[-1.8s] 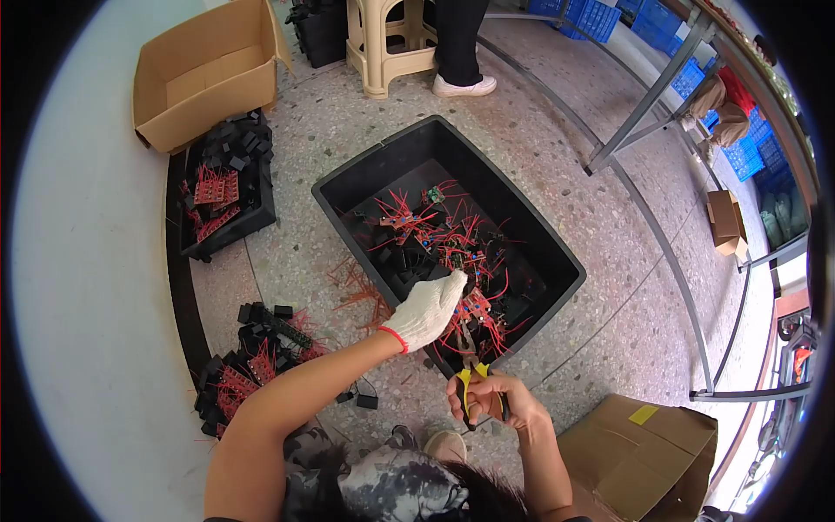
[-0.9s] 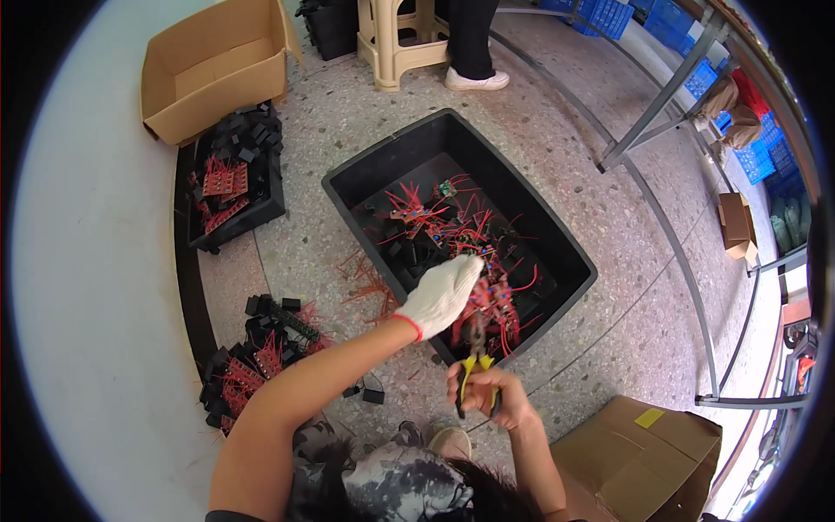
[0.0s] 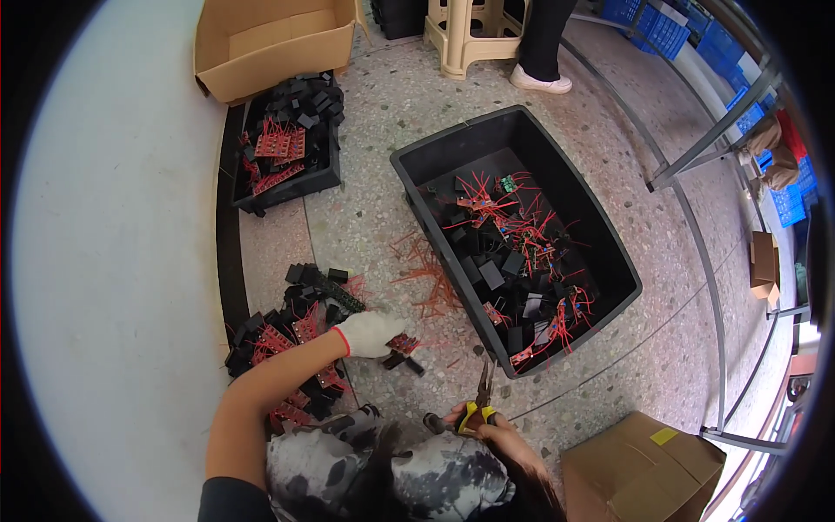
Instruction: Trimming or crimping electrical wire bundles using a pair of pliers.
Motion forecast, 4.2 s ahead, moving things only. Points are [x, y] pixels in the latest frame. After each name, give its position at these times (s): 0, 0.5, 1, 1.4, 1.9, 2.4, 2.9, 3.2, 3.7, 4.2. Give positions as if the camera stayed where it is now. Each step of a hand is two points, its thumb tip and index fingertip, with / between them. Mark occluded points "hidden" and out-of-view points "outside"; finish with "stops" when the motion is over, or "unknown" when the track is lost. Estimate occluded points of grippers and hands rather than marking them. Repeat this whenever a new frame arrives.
yellow-handled pliers: [480, 403] [488, 351] [498, 364] [500, 340] [545, 331] stops
red circuit board strip with wires: [395, 343] [453, 272] [337, 210] [438, 286] [503, 297] [504, 296] [503, 301] [503, 298] [504, 299] [511, 292]
left hand: [389, 348]/[397, 330] [462, 293]/[452, 256] [363, 199]/[330, 197] [454, 235]/[458, 245] [543, 264]/[531, 263] [543, 254]/[527, 256] [549, 259]/[528, 264] [549, 252]/[527, 260] [546, 254]/[529, 271] [543, 240]/[514, 250]
right hand: [477, 433]/[458, 409] [484, 379]/[477, 353] [486, 388]/[476, 367] [492, 367]/[480, 340] [538, 355]/[521, 350] [532, 353]/[517, 340] [537, 352]/[520, 343] [534, 357]/[513, 348] [535, 360]/[512, 355] [531, 351]/[519, 348]

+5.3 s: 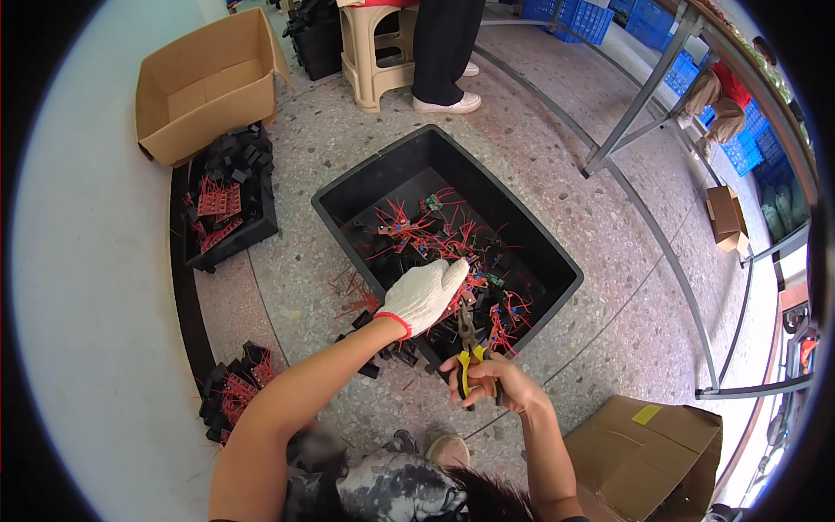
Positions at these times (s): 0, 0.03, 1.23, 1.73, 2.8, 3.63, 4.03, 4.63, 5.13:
yellow-handled pliers: [470, 345] [471, 345] [474, 350] [470, 350] [463, 354] [462, 368] [447, 365] [436, 396] [431, 411]
red circuit board strip with wires: [450, 303] [451, 303] [461, 294] [462, 293] [465, 294] [437, 301] hidden hidden hidden
red circuit board strip with wires: [384, 348] [384, 348] [384, 348] [384, 348] [384, 348] [384, 348] [384, 348] [347, 349] [315, 356]
left hand: [460, 263]/[441, 284] [460, 262]/[441, 283] [451, 258]/[445, 277] [455, 257]/[445, 275] [461, 258]/[449, 275] [425, 281]/[416, 250] [447, 306]/[428, 260] [382, 309]/[385, 324] [324, 379]/[312, 347]
right hand: [470, 370]/[451, 369] [467, 371]/[450, 368] [470, 373]/[455, 367] [468, 375]/[450, 369] [459, 378]/[447, 372] [464, 395]/[431, 388] [440, 397]/[419, 385] [431, 420]/[414, 412] [428, 436]/[412, 426]

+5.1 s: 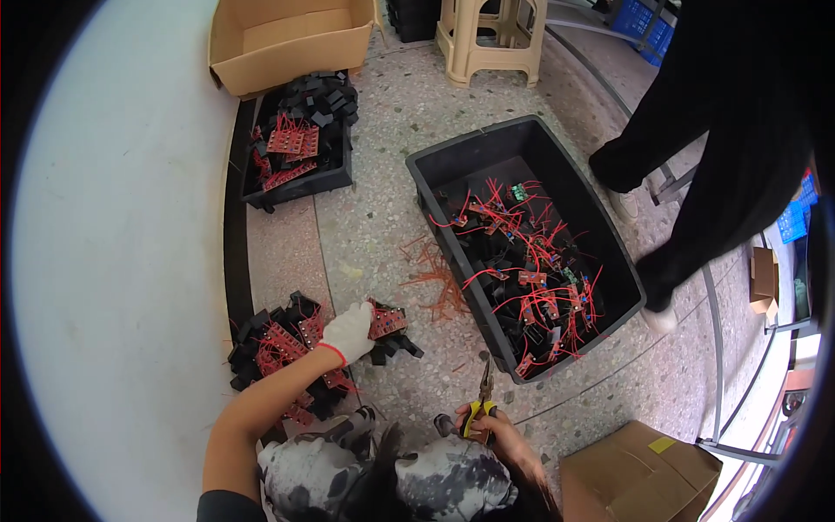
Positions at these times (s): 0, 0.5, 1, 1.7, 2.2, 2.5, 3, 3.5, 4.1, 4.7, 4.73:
yellow-handled pliers: [483, 399] [463, 387] [549, 365] [527, 360] [578, 279] [533, 339] [528, 362] [539, 349] stops
red circuit board strip with wires: [382, 322] [416, 317] [563, 285] [608, 258] [603, 255] [571, 301] [572, 312] [569, 322] stops
left hand: [375, 345]/[369, 310] [416, 338]/[406, 305] [502, 262]/[493, 269] [515, 258]/[521, 231] [530, 205]/[507, 223] [525, 264]/[508, 277] [529, 276]/[504, 287] [533, 285]/[509, 293] [535, 282]/[512, 292] [539, 283]/[519, 297] [539, 283]/[519, 297]
right hand: [475, 423]/[460, 411] [454, 409]/[447, 392] [523, 392]/[519, 355] [529, 368]/[504, 369] [576, 290]/[554, 282] [530, 361]/[515, 340] [517, 390]/[495, 362] [529, 370]/[521, 358] [528, 373]/[513, 355] [528, 376]/[509, 361] [530, 376]/[509, 364]

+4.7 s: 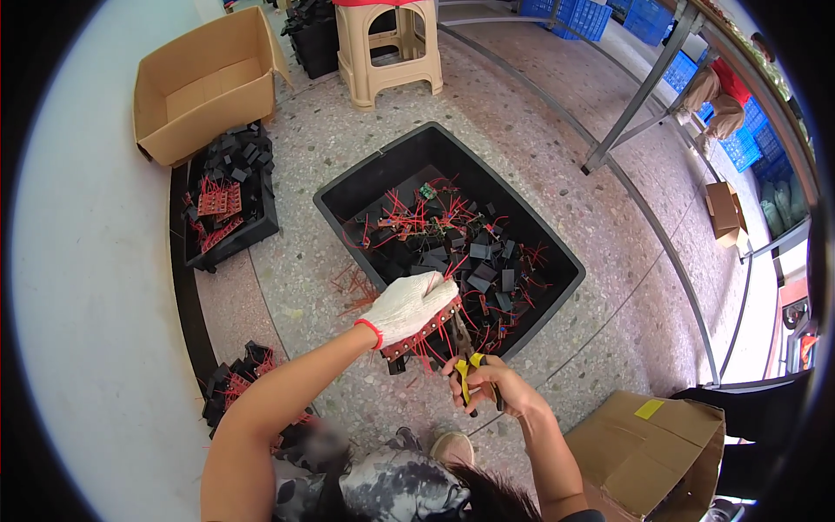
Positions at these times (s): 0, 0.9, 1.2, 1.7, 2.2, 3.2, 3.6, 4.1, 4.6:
yellow-handled pliers: [467, 354] [466, 354] [464, 362] [462, 364] [475, 356] [471, 351] [471, 353] [457, 371] [460, 366]
red circuit board strip with wires: [421, 329] [430, 325] [429, 326] [426, 329] [446, 312] [444, 309] [441, 304] [444, 320] [443, 318]
left hand: [452, 286]/[440, 303] [450, 285]/[427, 299] [452, 280]/[431, 297] [456, 277]/[438, 300] [450, 278]/[428, 289] [443, 277]/[440, 296] [442, 279]/[439, 295] [451, 286]/[441, 307] [444, 286]/[429, 302]
right hand: [468, 378]/[446, 370] [465, 377]/[451, 368] [462, 385]/[446, 373] [461, 389]/[442, 374] [467, 380]/[453, 367] [472, 376]/[447, 360] [475, 376]/[450, 360] [446, 398]/[434, 370] [455, 381]/[444, 370]

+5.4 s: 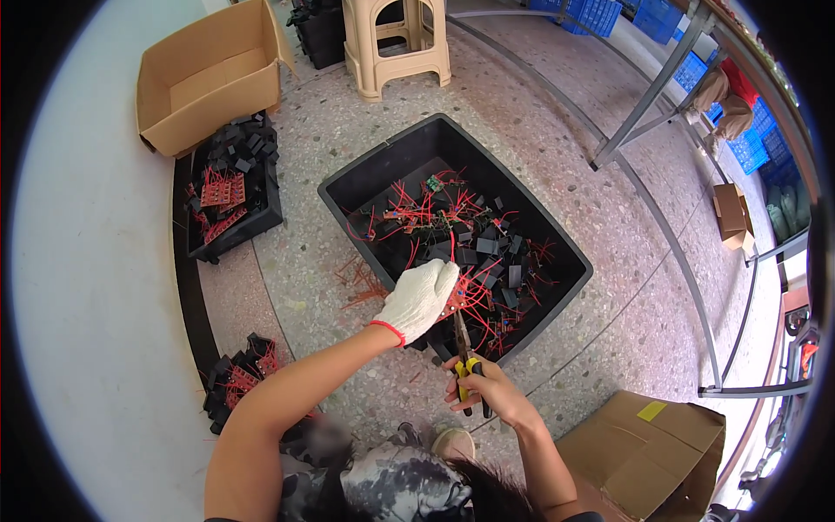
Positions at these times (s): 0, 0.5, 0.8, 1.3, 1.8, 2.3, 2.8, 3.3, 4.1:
yellow-handled pliers: [466, 356] [473, 349] [472, 345] [470, 350] [498, 336] [486, 399] [456, 396] [441, 390] [498, 317]
red circuit board strip with wires: hidden hidden hidden hidden hidden [283, 389] [289, 399] [351, 339] [440, 299]
left hand: [452, 269]/[440, 286] [451, 273]/[436, 287] [454, 278]/[447, 296] [460, 274]/[451, 299] [446, 302]/[422, 277] [270, 353]/[260, 335] [284, 386]/[296, 382] [365, 328]/[384, 311] [465, 268]/[462, 272]
right hand: [462, 378]/[448, 365] [466, 370]/[458, 365] [473, 367]/[456, 364] [470, 372]/[449, 361] [503, 354]/[471, 338] [485, 424]/[473, 395] [447, 427]/[435, 399] [436, 413]/[425, 388] [495, 339]/[486, 332]

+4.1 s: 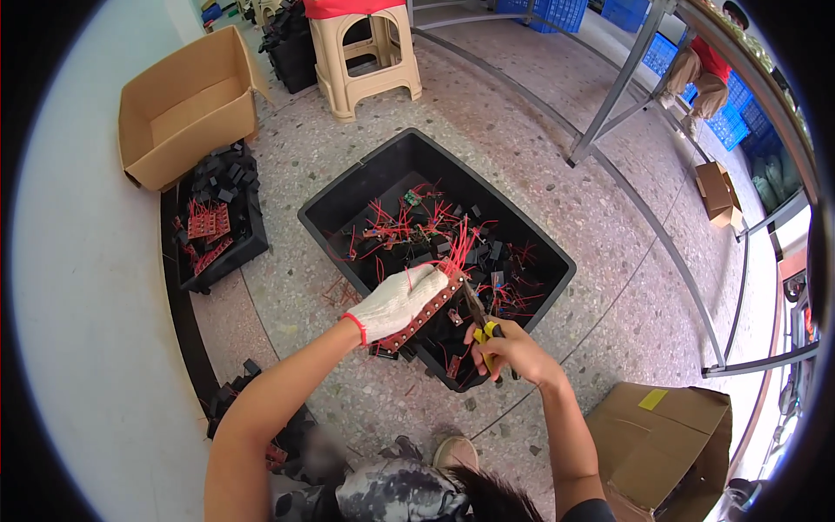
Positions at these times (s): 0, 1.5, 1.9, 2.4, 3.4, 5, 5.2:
yellow-handled pliers: [483, 324] [468, 337] [467, 345] [469, 342] [467, 351] [461, 366] [467, 363]
red circuit board strip with wires: [421, 312] [418, 323] [421, 321] [431, 313] [428, 321] [441, 320] [443, 316]
left hand: [443, 279]/[443, 284] [440, 288]/[440, 286] [443, 279]/[439, 281] [435, 277]/[422, 286] [442, 276]/[437, 296] [450, 287]/[441, 306] [450, 282]/[447, 302]
right hand: [481, 346]/[473, 339] [468, 359]/[452, 348] [467, 364]/[451, 351] [467, 362]/[456, 357] [473, 372]/[447, 372] [465, 390]/[444, 375] [471, 391]/[442, 380]

